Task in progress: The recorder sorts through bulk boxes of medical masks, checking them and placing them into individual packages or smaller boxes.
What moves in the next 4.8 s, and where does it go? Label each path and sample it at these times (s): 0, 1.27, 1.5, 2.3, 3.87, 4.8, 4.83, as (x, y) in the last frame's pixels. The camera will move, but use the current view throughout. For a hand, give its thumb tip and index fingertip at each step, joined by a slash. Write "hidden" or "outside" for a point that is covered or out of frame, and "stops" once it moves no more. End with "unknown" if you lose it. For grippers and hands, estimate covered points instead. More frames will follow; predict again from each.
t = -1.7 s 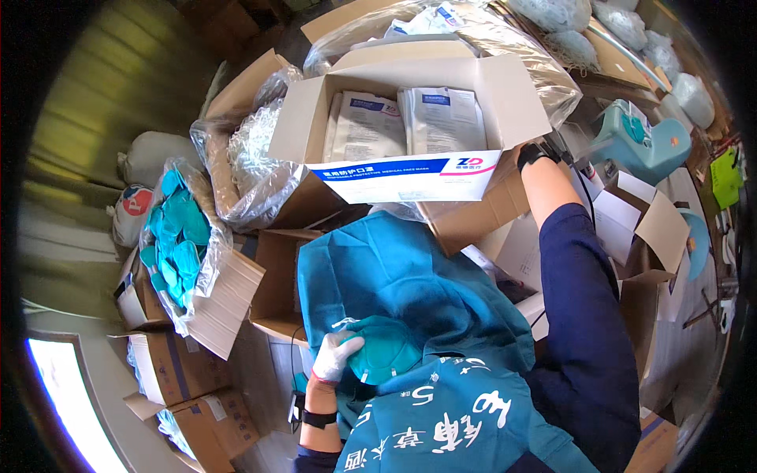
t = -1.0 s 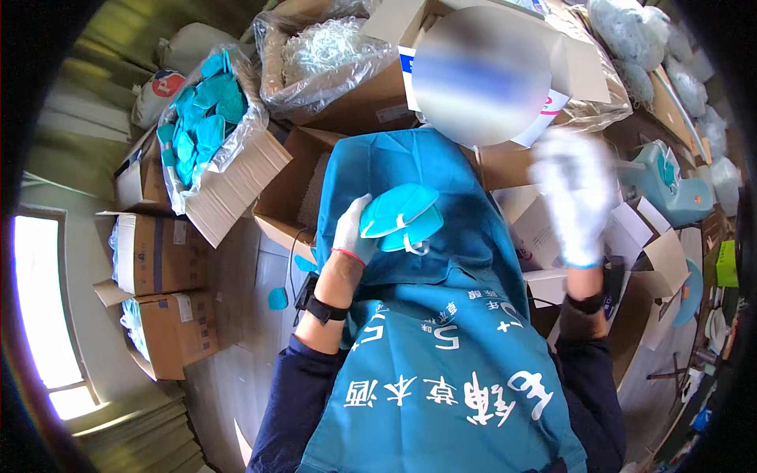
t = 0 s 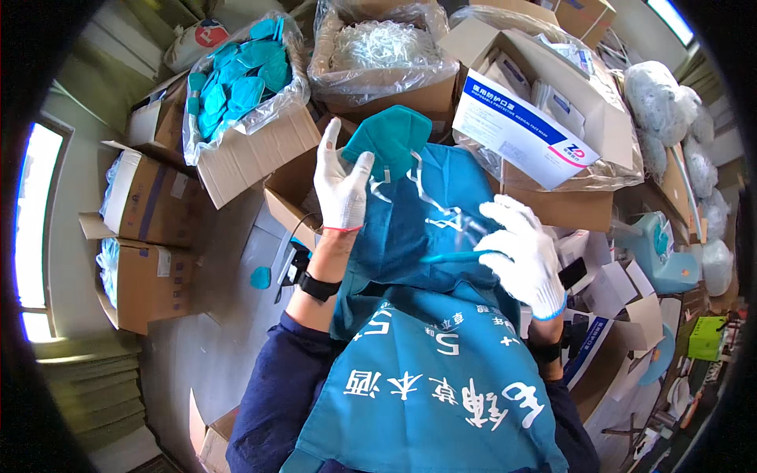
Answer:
stack of teal masks: (389, 140) (401, 154) (358, 154) (364, 156) (255, 107) hidden hidden
bunch of white elastic straps: (455, 220) (426, 222) (386, 163) (394, 207) (419, 203) (425, 156) (423, 157)
left hand: (369, 150)/(354, 125) (384, 157)/(398, 161) (362, 157)/(370, 166) (345, 186)/(365, 193) (249, 119)/(245, 121) (409, 186)/(413, 198) (410, 187)/(413, 200)
right hand: (493, 257)/(489, 245) (429, 169)/(419, 179) (375, 137)/(373, 150) (382, 153)/(380, 155) (420, 186)/(415, 193) (445, 138)/(431, 138) (443, 139)/(428, 139)

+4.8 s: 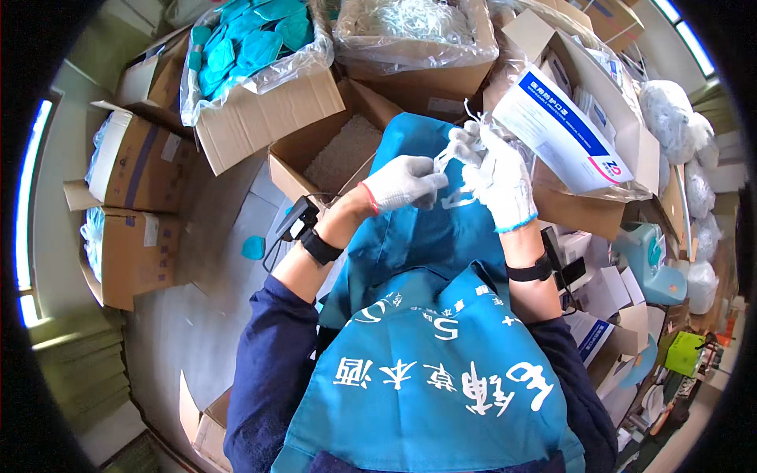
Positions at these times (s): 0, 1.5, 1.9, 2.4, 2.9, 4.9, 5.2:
bunch of white elastic straps: (465, 144) (485, 162) (419, 199) (459, 299) (551, 225) (487, 267) (477, 223)
left hand: (447, 175)/(444, 187) (405, 204)/(406, 209) (418, 216)/(420, 215) (434, 337)/(424, 332) (323, 147)/(329, 156) (316, 200)/(315, 219) (377, 168)/(370, 155)
right hand: (490, 130)/(473, 127) (484, 150)/(475, 149) (416, 200)/(415, 188) (463, 339)/(476, 336) (603, 179)/(578, 177) (516, 264)/(511, 274) (491, 206)/(477, 217)

